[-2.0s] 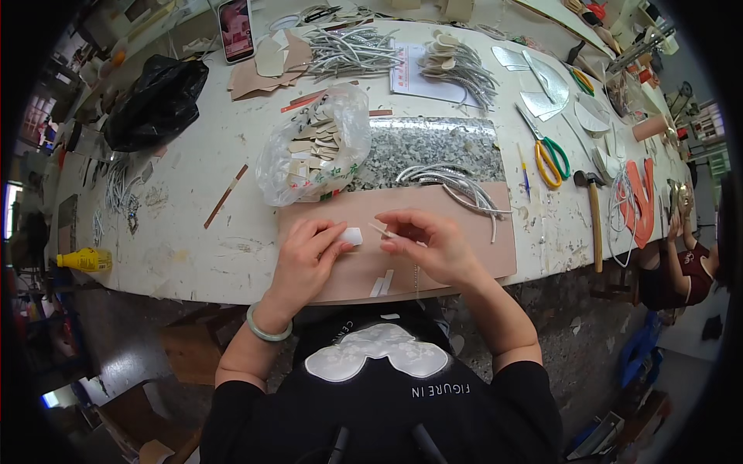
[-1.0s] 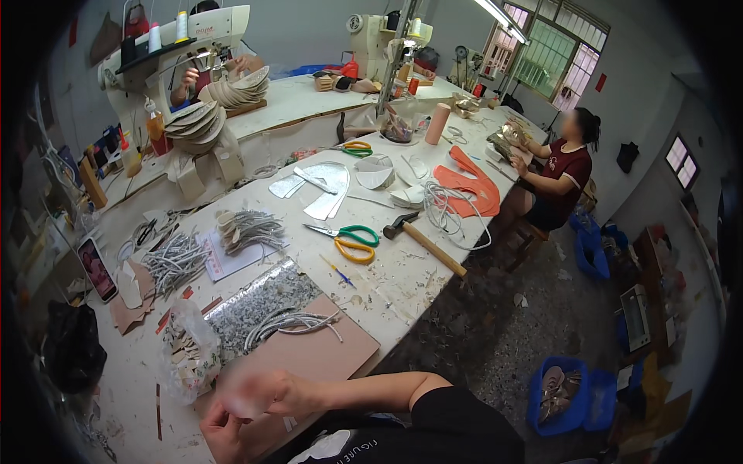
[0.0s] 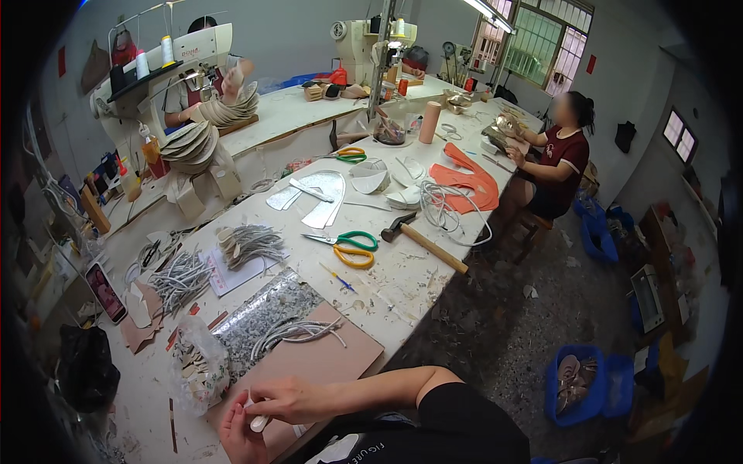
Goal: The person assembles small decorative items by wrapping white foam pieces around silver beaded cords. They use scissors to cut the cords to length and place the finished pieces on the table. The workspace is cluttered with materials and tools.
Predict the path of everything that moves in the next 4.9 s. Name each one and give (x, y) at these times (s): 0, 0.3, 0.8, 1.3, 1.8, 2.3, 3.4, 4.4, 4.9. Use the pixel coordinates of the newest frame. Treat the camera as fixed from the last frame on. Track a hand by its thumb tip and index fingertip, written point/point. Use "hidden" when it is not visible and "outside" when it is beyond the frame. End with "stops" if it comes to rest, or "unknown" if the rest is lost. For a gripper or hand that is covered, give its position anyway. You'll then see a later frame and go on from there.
stack of white oval pieces: (259, 423) (250, 407) stops
silver cord with beige tab: (250, 398) (246, 389) (252, 406) (273, 414) (272, 411) (273, 412) (267, 405) hidden hidden
white oval piece: hidden (238, 406) (244, 402) (265, 410) (268, 411) (268, 412) (261, 408) hidden hidden
left hand: (236, 408)/(241, 392) (227, 401)/(225, 389) (239, 407)/(233, 390) (247, 408)/(263, 395) (268, 414)/(268, 399) (270, 413)/(270, 400) (274, 415)/(256, 388) (230, 287)/(214, 299) (225, 296)/(226, 296)
right hand: (267, 418)/(244, 410) (266, 396)/(246, 376) (270, 396)/(258, 390) (288, 407)/(285, 398) (285, 403)/(286, 397) (283, 402)/(286, 397) (287, 397)/(284, 391) (256, 270)/(223, 222) (247, 265)/(223, 225)

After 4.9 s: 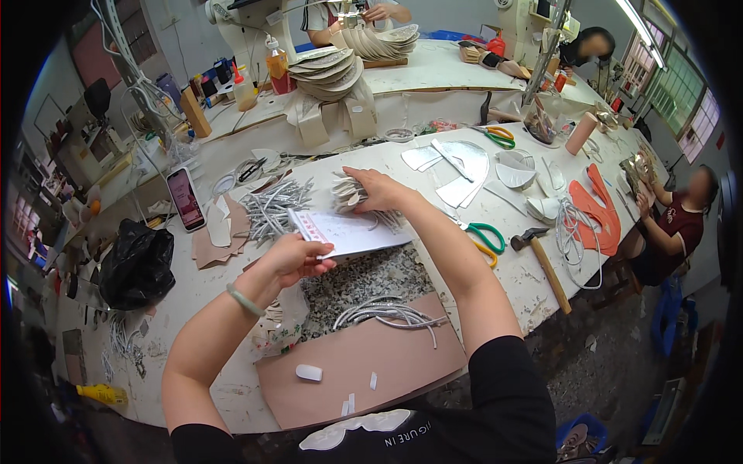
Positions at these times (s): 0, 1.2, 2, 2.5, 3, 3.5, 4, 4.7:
white paper pad with red print: (351, 232) (564, 175) (546, 202) (546, 202) (546, 202) hidden hidden hidden
silver cord: hidden hidden hidden hidden hidden (344, 321) (346, 366) (332, 365)
left hand: (328, 247)/(329, 245) (240, 234)/(242, 218) (190, 214)/(168, 178) (176, 178)/(170, 168) (282, 343)/(280, 321) (301, 370)/(295, 354) (270, 334)/(266, 322) (294, 364)/(302, 357)
right hand: (359, 214)/(345, 164) (592, 176)/(582, 170) (504, 274)/(517, 257) (478, 295)/(481, 282) (371, 315)/(363, 307) (371, 319)/(361, 316) (359, 369)/(356, 361) (328, 368)/(310, 356)

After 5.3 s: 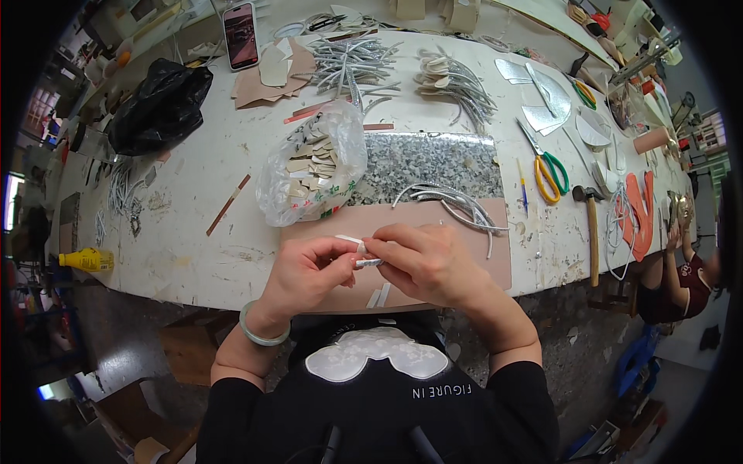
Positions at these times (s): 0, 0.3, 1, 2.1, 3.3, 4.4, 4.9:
silver cord: (370, 263) (425, 243) (405, 281) (408, 283) (397, 277) (393, 282) hidden
beige oval tab: (361, 247) (368, 252) (374, 263) (379, 259) (377, 274) (371, 277) hidden
left hand: (352, 257)/(362, 253) (350, 258)/(357, 253) (374, 271)/(384, 263) (375, 264)/(379, 263) (370, 274)/(378, 263) (377, 281)/(384, 255) (323, 233)/(328, 215)
right hand: (383, 262)/(372, 245) (407, 255)/(403, 251) (407, 271)/(393, 253) (405, 270)/(401, 261) (404, 285)/(395, 271) (391, 294)/(392, 280) (393, 311)/(400, 304)

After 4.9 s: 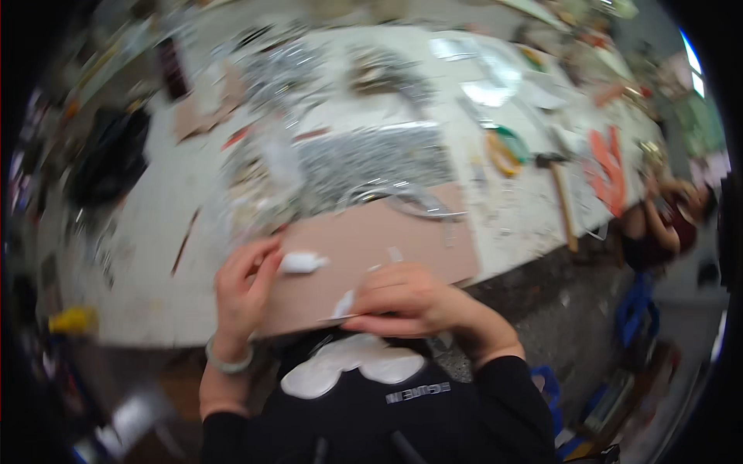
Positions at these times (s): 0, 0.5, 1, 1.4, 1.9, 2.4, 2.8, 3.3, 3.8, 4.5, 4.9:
beige oval tab: hidden hidden hidden hidden hidden hidden (292, 283) (299, 298) (307, 277) (340, 288) (342, 279)
white oval piece: hidden hidden hidden hidden hidden (276, 275) (277, 265) (279, 252) (279, 247) (333, 275) (340, 274)
left hand: (274, 257)/(275, 238) (287, 262)/(280, 244) (285, 269)/(284, 243) (296, 272)/(282, 238) (305, 271)/(289, 240) (273, 270)/(271, 238) (268, 258)/(268, 229) (269, 253)/(277, 232) (273, 250)/(279, 229) (312, 261)/(340, 255) (325, 271)/(344, 257)
right hand: (353, 323)/(358, 314) (299, 280)/(296, 257) (301, 273)/(297, 267) (302, 275)/(297, 264) (321, 248)/(324, 233) (300, 293)/(301, 286) (305, 305)/(303, 286) (316, 301)/(318, 289) (335, 296)/(315, 286) (371, 286)/(369, 274) (371, 280)/(371, 267)

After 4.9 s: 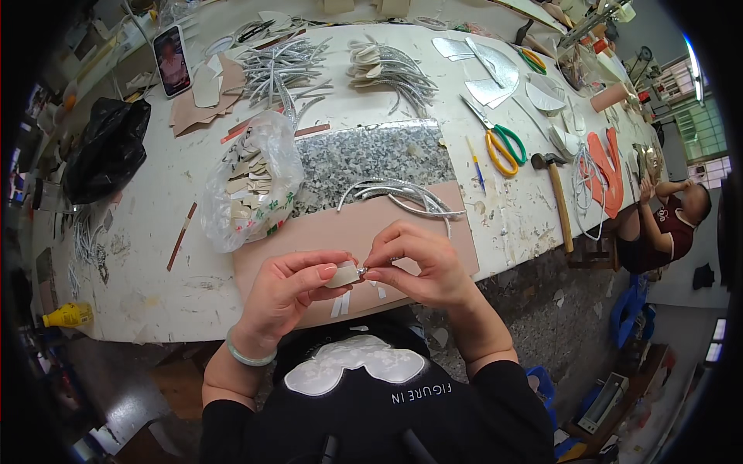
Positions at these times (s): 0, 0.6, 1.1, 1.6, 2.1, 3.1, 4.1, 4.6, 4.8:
stack of white oval pieces: hidden hidden hidden (300, 265) (306, 263) (304, 269) (273, 259) (268, 263) (268, 263)
silver cord: (365, 270) (360, 270) (367, 268) (387, 47) hidden hidden hidden hidden hidden
beige oval tab: (342, 276) (341, 274) (339, 273) (356, 51) hidden hidden hidden hidden hidden
white oval piece: hidden hidden hidden hidden hidden hidden (337, 255) (328, 265) (322, 269)
left hand: (325, 267)/(344, 254) (334, 274)/(343, 256) (329, 273)/(338, 259) (296, 269)/(288, 241) (310, 274)/(303, 247) (302, 281)/(294, 239) (267, 264)/(270, 238) (319, 278)/(319, 260) (273, 258)/(266, 236)
right hand: (371, 278)/(372, 264) (367, 276)/(370, 265) (375, 276)/(372, 262) (394, 50)/(392, 45) (381, 98)/(385, 85) (324, 279)/(318, 266) (349, 263)/(352, 257) (343, 266)/(340, 254) (274, 224)/(269, 215)

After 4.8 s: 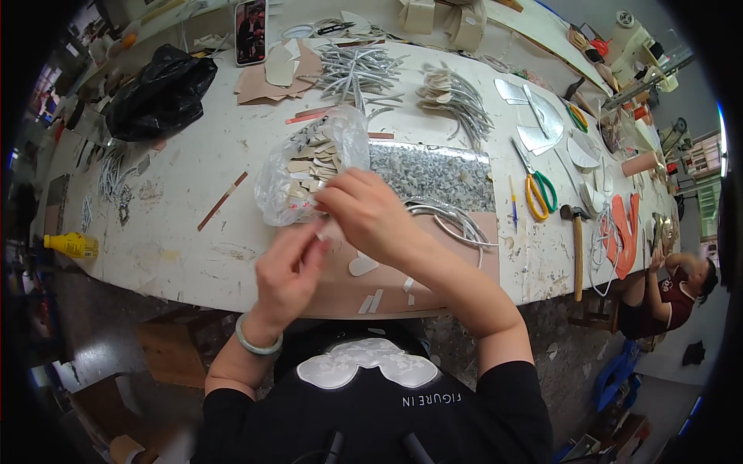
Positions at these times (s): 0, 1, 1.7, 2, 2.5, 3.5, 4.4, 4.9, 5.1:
beige oval tab: hidden (291, 188) (322, 217) (353, 248) (388, 265) (357, 253) (376, 257) stops
silver cord: hidden hidden hidden hidden hidden (388, 223) (385, 257) (386, 262) (393, 257)
left hand: (321, 243)/(321, 220) (286, 202)/(287, 185) (321, 230)/(330, 223) (351, 260)/(354, 258) (374, 278)/(380, 272) (347, 262)/(353, 253) (361, 257)/(369, 247) (365, 258)/(364, 243) (368, 263)/(360, 237)
right hand: (330, 211)/(328, 201) (302, 192)/(298, 179) (343, 227)/(333, 215) (377, 263)/(364, 245) (417, 291)/(418, 282) (406, 226)/(396, 218) (401, 260)/(392, 251) (397, 265)/(391, 255) (395, 275)/(391, 255)

